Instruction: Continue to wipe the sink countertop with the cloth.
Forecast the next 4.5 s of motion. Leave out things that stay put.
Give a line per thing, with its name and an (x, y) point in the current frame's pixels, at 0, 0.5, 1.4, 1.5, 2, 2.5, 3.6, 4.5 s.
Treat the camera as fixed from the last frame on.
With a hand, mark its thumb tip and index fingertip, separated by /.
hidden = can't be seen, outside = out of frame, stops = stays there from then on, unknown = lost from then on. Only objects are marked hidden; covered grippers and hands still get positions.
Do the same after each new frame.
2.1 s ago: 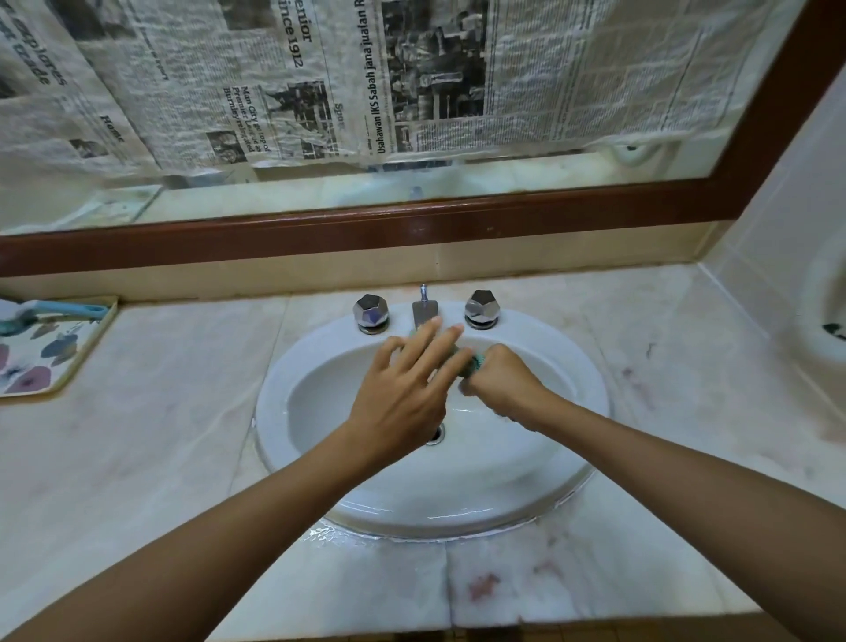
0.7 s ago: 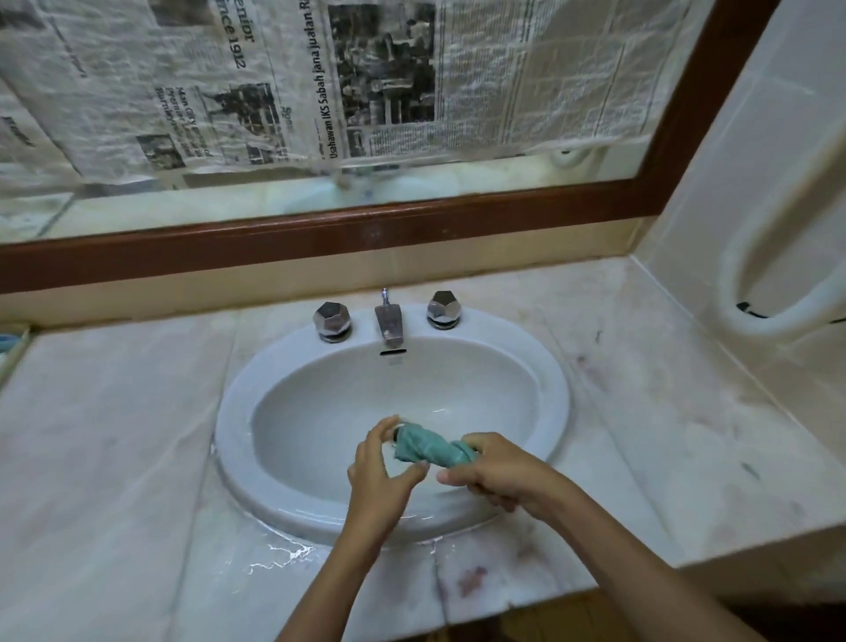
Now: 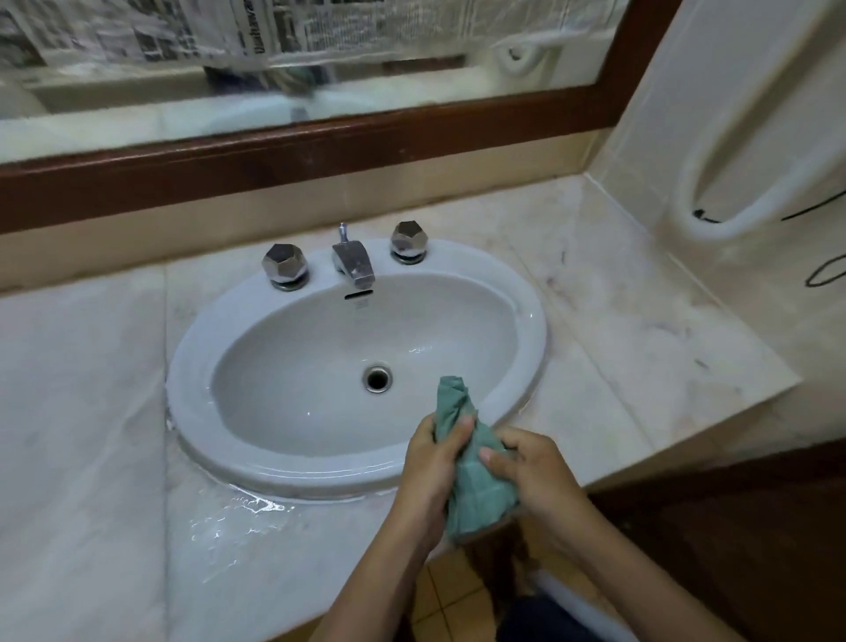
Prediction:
green cloth: (471, 463) (711, 345) (707, 317) (694, 294) (584, 312) (662, 275) (705, 381) (624, 332)
left hand: (471, 414)/(472, 422) (568, 375)/(570, 372) (548, 322)/(513, 307) (548, 321)/(512, 306) (528, 312)/(514, 310) (529, 309)/(521, 309) (518, 324)/(518, 321) (399, 531)/(362, 520)
right hand: (480, 451)/(474, 458) (724, 382)/(721, 364) (689, 336)/(673, 313) (676, 303)/(664, 291) (563, 332)/(552, 306) (634, 279)/(632, 261) (684, 418)/(666, 377) (590, 342)/(585, 313)

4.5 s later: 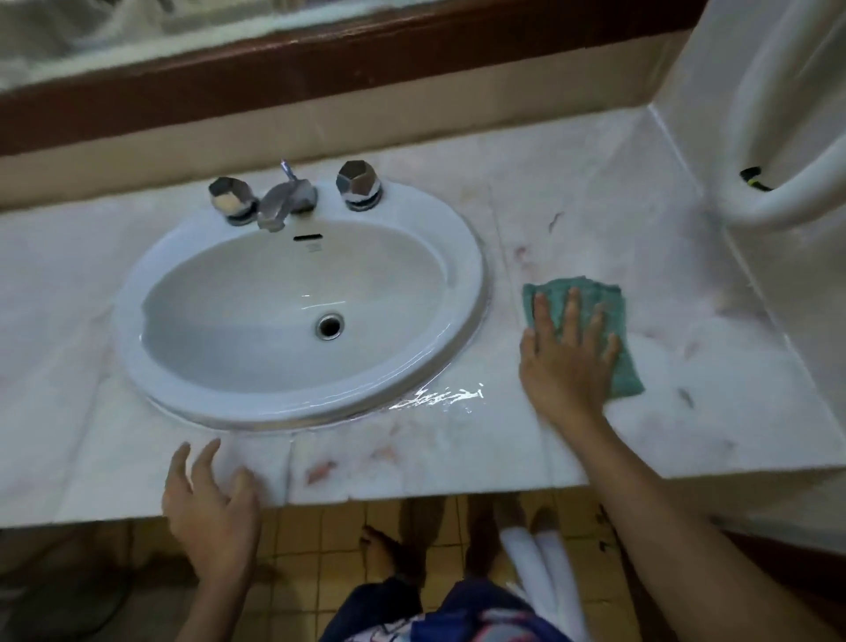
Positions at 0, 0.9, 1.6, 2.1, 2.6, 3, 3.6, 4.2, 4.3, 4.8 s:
green cloth: (582, 331) (394, 457) (166, 472) (36, 455) (8, 359) (54, 368) outside outside outside outside
left hand: (237, 472)/(212, 451) (52, 497)/(26, 480) (2, 533)/outside outside outside outside outside outside outside outside
right hand: (530, 335)/(542, 297) (333, 460)/(375, 418) (121, 503)/(151, 438) (15, 511)/(8, 474) outside (40, 399)/(51, 364) outside outside outside outside

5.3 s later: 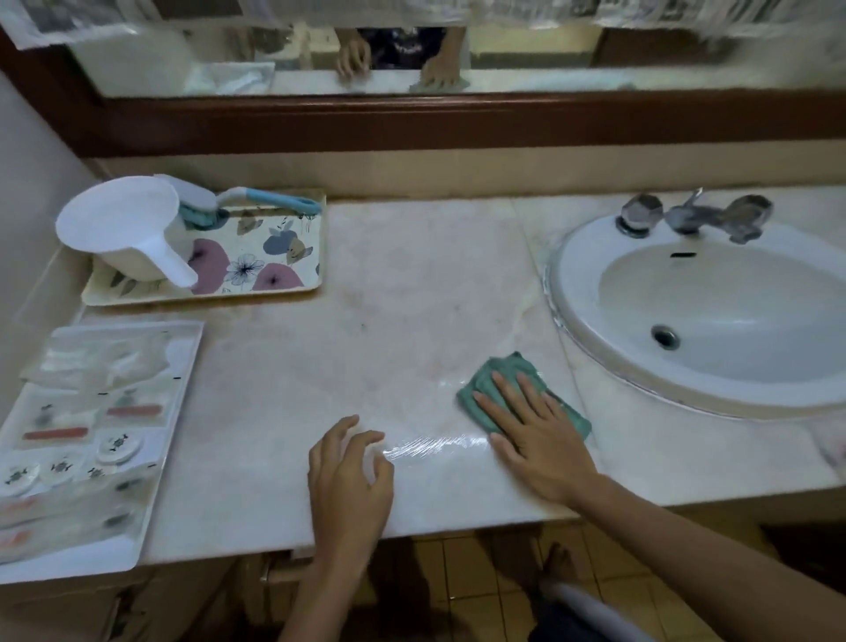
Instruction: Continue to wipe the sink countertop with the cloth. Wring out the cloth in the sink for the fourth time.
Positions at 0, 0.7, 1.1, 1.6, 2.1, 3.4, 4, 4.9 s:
green cloth: (520, 394) (671, 420) (824, 441) outside outside (826, 259) (844, 268) (822, 324)
left hand: (378, 462)/(383, 442) (574, 452)/(570, 435) (733, 481)/(766, 435) outside (779, 262)/(804, 249) (779, 292)/(789, 285) (829, 311)/(838, 291) (747, 353)/(758, 320)
right hand: (494, 432)/(480, 390) (653, 460)/(626, 415) (821, 431)/(795, 408) outside (839, 282)/outside (802, 278)/(805, 268) (809, 298)/(832, 277) (821, 364)/outside

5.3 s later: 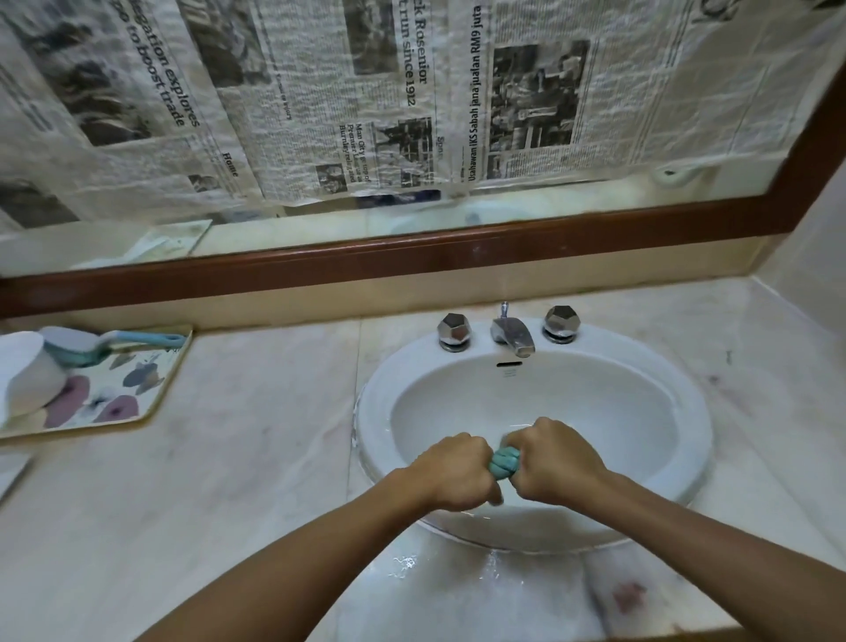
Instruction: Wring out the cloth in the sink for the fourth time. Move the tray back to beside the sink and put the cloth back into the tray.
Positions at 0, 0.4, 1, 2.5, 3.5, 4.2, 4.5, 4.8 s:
green cloth: (504, 462) (488, 459) (378, 554) (143, 504) stops
white tray of toiletries: (11, 471) (11, 471) (11, 471) (11, 471) outside outside (92, 624) outside
left hand: (497, 493)/(477, 487) (487, 487)/(478, 440) (383, 545)/(378, 520) outside/(7, 594) outside outside (71, 606)/(97, 560) (358, 604)/(383, 546)
right hand: (520, 463)/(522, 465) (507, 478)/(516, 468) (386, 600)/(378, 578) (117, 479)/(121, 466) outside (139, 509)/(138, 498) (345, 554)/(347, 531) outside/(636, 624)

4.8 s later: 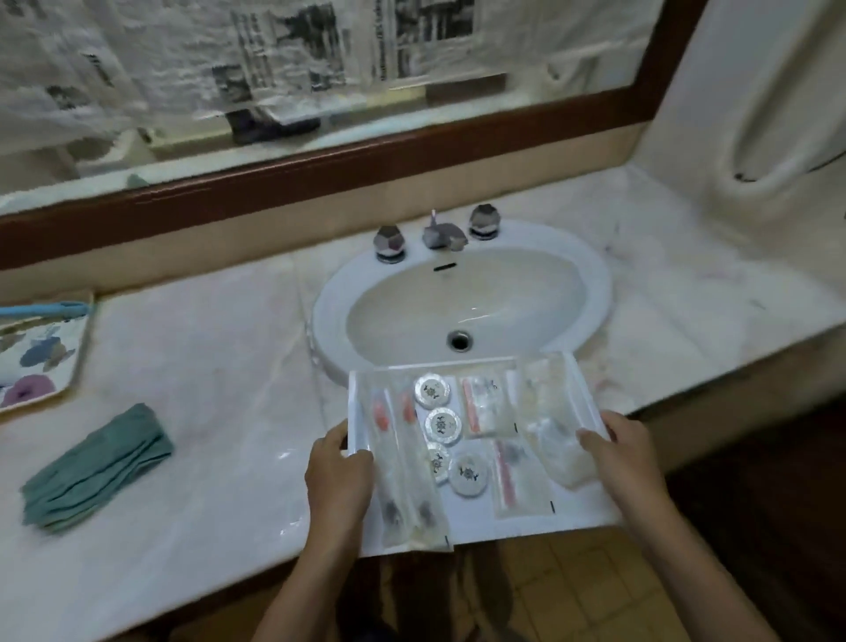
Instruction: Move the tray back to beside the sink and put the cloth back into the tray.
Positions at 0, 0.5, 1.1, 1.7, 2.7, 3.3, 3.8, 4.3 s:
green cloth: (98, 467) (98, 467) (98, 467) (98, 467) (98, 467) (98, 467) (109, 466) (136, 471)
white tray of toiletries: (478, 450) (686, 344) (673, 229) (610, 169) (634, 162) hidden hidden hidden
left hand: (362, 457)/(371, 414) (577, 341)/(592, 330) (597, 241)/(598, 240) (562, 178)/(551, 191) (544, 331)/(545, 307) (288, 616)/(280, 596) (84, 608)/(44, 578) (2, 582)/outside
right hand: (578, 431)/(575, 416) (763, 349)/(752, 344) (710, 247)/(712, 248) (628, 175)/(637, 172) (593, 297)/(579, 285) (370, 441)/(351, 439) (122, 451)/(115, 460) (92, 442)/(86, 446)

